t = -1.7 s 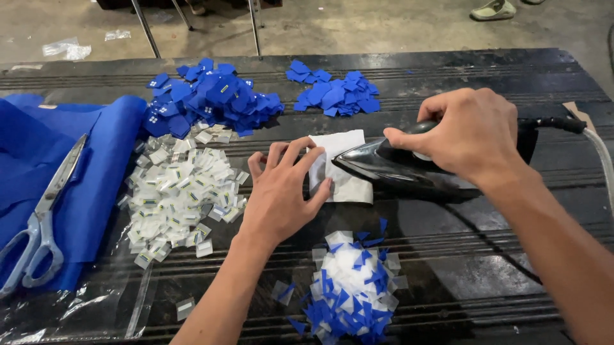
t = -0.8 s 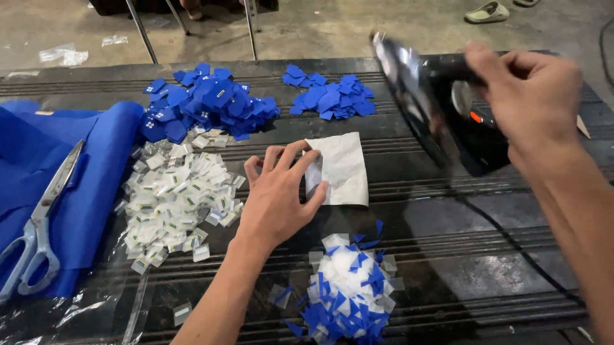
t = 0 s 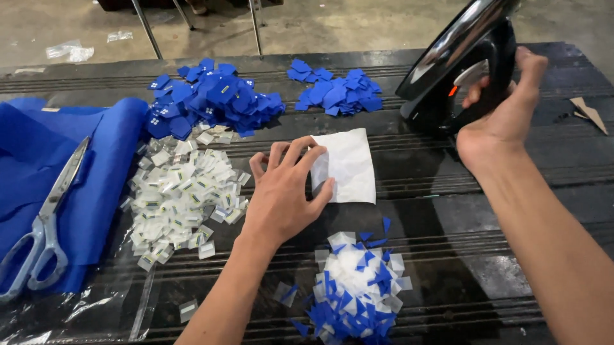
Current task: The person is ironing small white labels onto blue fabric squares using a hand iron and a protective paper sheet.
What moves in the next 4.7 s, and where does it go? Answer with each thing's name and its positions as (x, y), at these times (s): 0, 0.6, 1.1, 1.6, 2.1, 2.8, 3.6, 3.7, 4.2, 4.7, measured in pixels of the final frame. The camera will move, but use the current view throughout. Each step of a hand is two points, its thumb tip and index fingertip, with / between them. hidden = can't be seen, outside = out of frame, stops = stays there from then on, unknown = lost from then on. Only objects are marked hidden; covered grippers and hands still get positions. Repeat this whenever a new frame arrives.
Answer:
white protective paper sheet: (342, 167) (342, 167) (341, 164) (340, 149) (331, 139) (287, 154) (281, 154) stops
small blue fabric piece: hidden hidden hidden (340, 174) (338, 165) (345, 163) (345, 163) (347, 163) (340, 163) (338, 167)
left hand: (331, 183)/(324, 156) (339, 202)/(335, 157) (338, 205)/(340, 165) (326, 171)/(335, 160) (316, 159)/(325, 148) (285, 167)/(284, 169) (338, 159)/(339, 143) (339, 160)/(340, 149) (331, 157)/(339, 149) (332, 158)/(339, 148)
right hand: (519, 56)/(493, 80) (530, 102)/(522, 118) (391, 141)/(391, 136) (394, 142)/(388, 141) (344, 176)/(339, 165) (344, 169)/(343, 148) (345, 170)/(344, 142) (346, 171)/(344, 140) (347, 163)/(346, 144) (346, 163)/(345, 152)

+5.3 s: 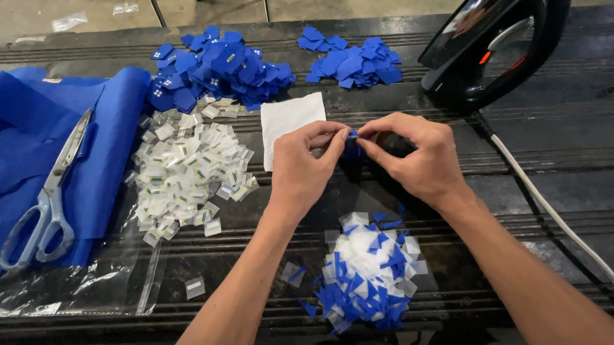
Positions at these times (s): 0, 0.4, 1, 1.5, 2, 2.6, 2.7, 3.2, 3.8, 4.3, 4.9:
small blue fabric piece: (352, 142) (351, 146) (350, 133) (350, 134) (351, 138) (353, 134) (352, 133) (352, 129) (349, 134) (347, 132) (351, 130)
clear label film: (352, 135) (352, 140) (351, 132) (351, 131) (351, 132) (362, 124) (367, 121) (365, 209) hidden hidden hidden
left hand: (346, 130)/(350, 126) (342, 131)/(348, 123) (346, 147)/(334, 93) (347, 144)/(337, 97) (348, 144)/(337, 100) (349, 147)/(340, 102) (347, 147)/(339, 103) (349, 139)/(352, 125) (345, 139)/(350, 123) (342, 142)/(316, 92) (349, 141)/(314, 90)
right hand: (360, 142)/(359, 132) (359, 145)/(357, 125) (357, 141)/(358, 126) (359, 136)/(356, 126) (359, 131)/(357, 127) (369, 116)/(368, 115) (374, 115)/(370, 114) (375, 203)/(370, 205) (361, 199)/(358, 193) (350, 135)/(358, 91) (361, 125)/(367, 96)

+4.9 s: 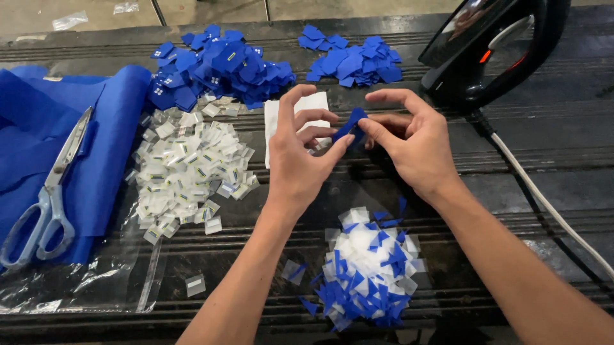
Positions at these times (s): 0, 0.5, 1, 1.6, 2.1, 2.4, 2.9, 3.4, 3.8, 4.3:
small blue fabric piece: (351, 127) (352, 128) (353, 129) (349, 125) (355, 128) (330, 94) hidden hidden hidden hidden
left hand: (349, 139)/(314, 88) (346, 139)/(321, 90) (344, 137)/(323, 94) (347, 135)/(326, 96) (348, 131)/(349, 119) (318, 100)/(320, 92) (227, 60)/(230, 60) (269, 59)/(263, 56) (334, 121)/(338, 115) (330, 123)/(335, 117)
right hand: (361, 123)/(367, 94) (353, 132)/(360, 99) (357, 133)/(360, 101) (358, 127)/(363, 99) (361, 126)/(364, 100) (359, 124)/(359, 102) (352, 131)/(348, 122) (354, 128)/(350, 123) (360, 111)/(356, 103) (350, 72)/(363, 59)

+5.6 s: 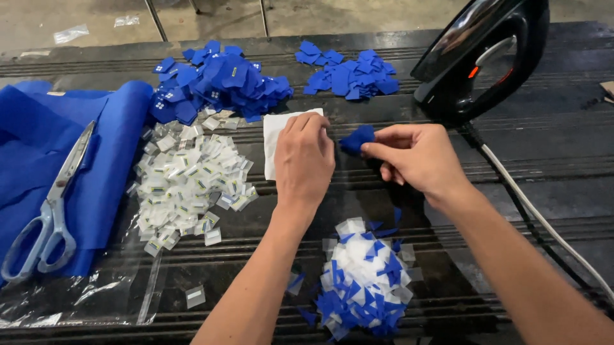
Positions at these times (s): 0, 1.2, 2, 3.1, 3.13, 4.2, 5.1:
small blue fabric piece: (357, 140) (351, 144) (353, 146) (346, 155) (346, 155) (347, 155) (356, 159)
left hand: (321, 133)/(328, 126) (342, 145)/(349, 144) (351, 147)/(350, 143) (319, 139)/(319, 138) (319, 139)/(319, 138) (251, 175)/(250, 162) (332, 120)/(334, 107)
right hand: (365, 148)/(367, 142) (358, 159)/(359, 143) (365, 160)/(364, 142) (356, 163)/(354, 141) (357, 163)/(355, 141) (362, 155)/(359, 141) (370, 139)/(367, 121)

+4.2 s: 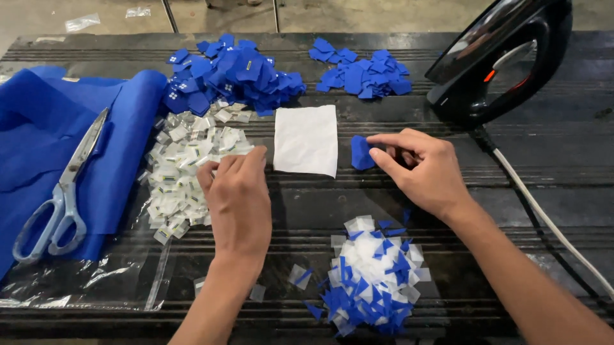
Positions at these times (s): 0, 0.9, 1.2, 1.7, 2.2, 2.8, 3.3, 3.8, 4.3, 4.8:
clear label film: hidden (353, 114) (371, 124) (379, 131) (378, 135) (380, 130) (378, 130) (377, 132) (379, 133) (384, 130)
left hand: (262, 169)/(263, 155) (348, 117)/(350, 104) (365, 125)/(367, 116) (375, 134)/(380, 123) (374, 137)/(388, 123) (376, 137)/(382, 122) (375, 139)/(367, 112) (374, 136)/(361, 110) (374, 135)/(363, 109) (349, 128)/(358, 110)
right hand: (375, 153)/(372, 140) (384, 138)/(383, 119) (382, 144)/(392, 121) (374, 145)/(381, 131) (373, 144)/(380, 132) (381, 138)/(384, 122) (381, 143)/(381, 132) (377, 143)/(380, 132) (378, 143)/(380, 132) (384, 138)/(387, 126)

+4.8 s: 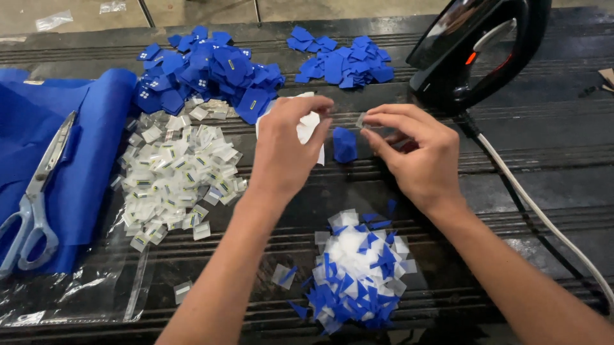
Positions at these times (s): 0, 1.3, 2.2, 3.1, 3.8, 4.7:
clear label film: (362, 121) (342, 145) stops
left hand: (326, 120)/(333, 101) (337, 160)/(335, 135) stops
right hand: (361, 129)/(364, 116) (346, 152)/(342, 128) stops

